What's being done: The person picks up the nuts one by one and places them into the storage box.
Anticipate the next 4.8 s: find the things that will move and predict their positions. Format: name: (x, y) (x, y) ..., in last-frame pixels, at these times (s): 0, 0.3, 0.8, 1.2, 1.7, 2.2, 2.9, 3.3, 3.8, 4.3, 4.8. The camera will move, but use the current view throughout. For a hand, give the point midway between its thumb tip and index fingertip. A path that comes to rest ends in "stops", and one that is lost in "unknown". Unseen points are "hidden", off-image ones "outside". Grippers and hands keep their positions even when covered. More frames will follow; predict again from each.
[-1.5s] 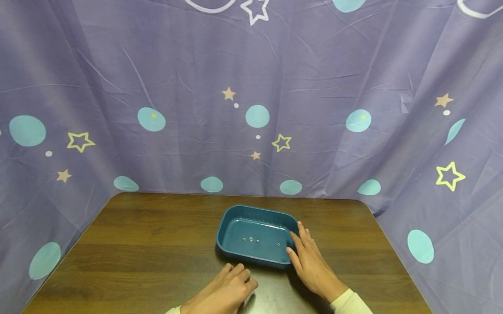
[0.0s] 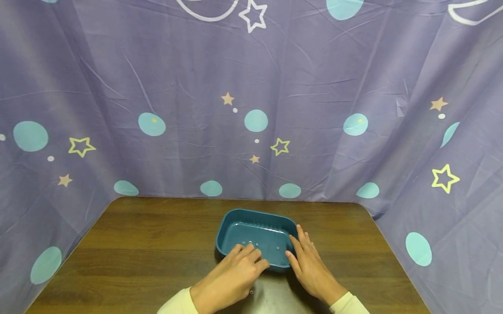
left hand: (253, 272) (253, 264) (253, 255) (254, 247) (256, 241) (261, 241) (264, 245) (265, 245) (263, 244) (254, 247) (244, 254)

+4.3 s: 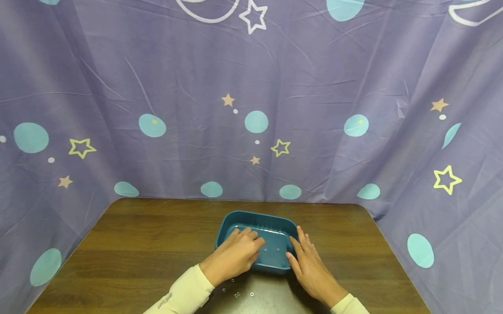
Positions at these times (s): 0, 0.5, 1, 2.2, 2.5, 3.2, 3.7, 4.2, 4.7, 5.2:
left hand: (255, 249) (244, 256) (233, 265) (248, 295) (253, 301) (259, 308) (260, 303) (256, 292) (251, 275) (254, 259)

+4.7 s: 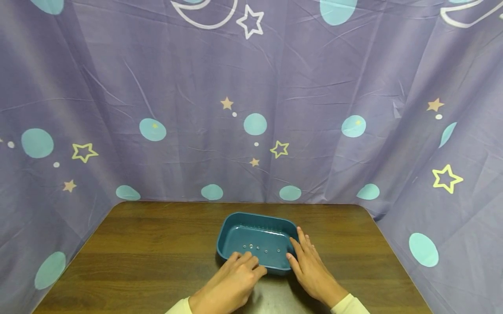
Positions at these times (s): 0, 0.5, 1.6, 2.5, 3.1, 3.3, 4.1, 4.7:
left hand: (251, 276) (254, 260) (253, 241) (261, 239) (261, 241) (261, 240) (239, 248) (221, 280)

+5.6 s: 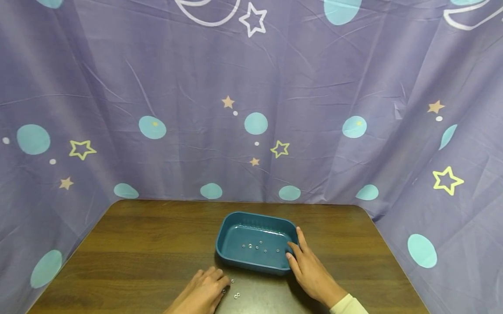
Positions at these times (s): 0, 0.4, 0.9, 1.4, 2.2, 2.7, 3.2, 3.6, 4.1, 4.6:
left hand: (221, 291) (223, 295) (221, 282) (225, 291) (225, 290) (225, 275) (225, 257) (229, 247) (232, 243) (233, 239)

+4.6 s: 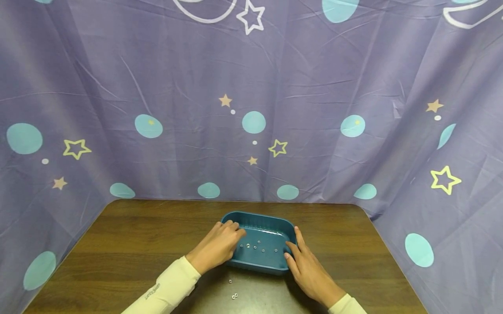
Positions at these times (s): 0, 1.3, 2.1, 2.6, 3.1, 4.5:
left hand: (231, 240) (244, 237) (243, 237) (240, 247) (233, 260) (240, 307)

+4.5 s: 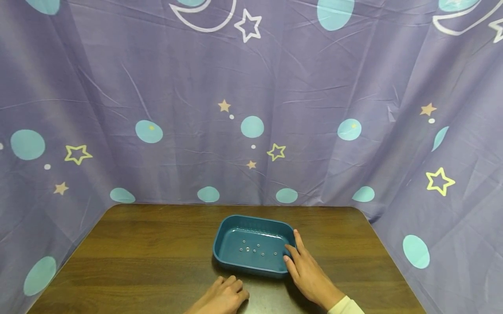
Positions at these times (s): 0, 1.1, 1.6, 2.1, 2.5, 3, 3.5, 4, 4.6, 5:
left hand: (240, 309) (240, 310) (254, 305) (260, 277) (266, 267) (266, 259) (267, 249) (269, 244) stops

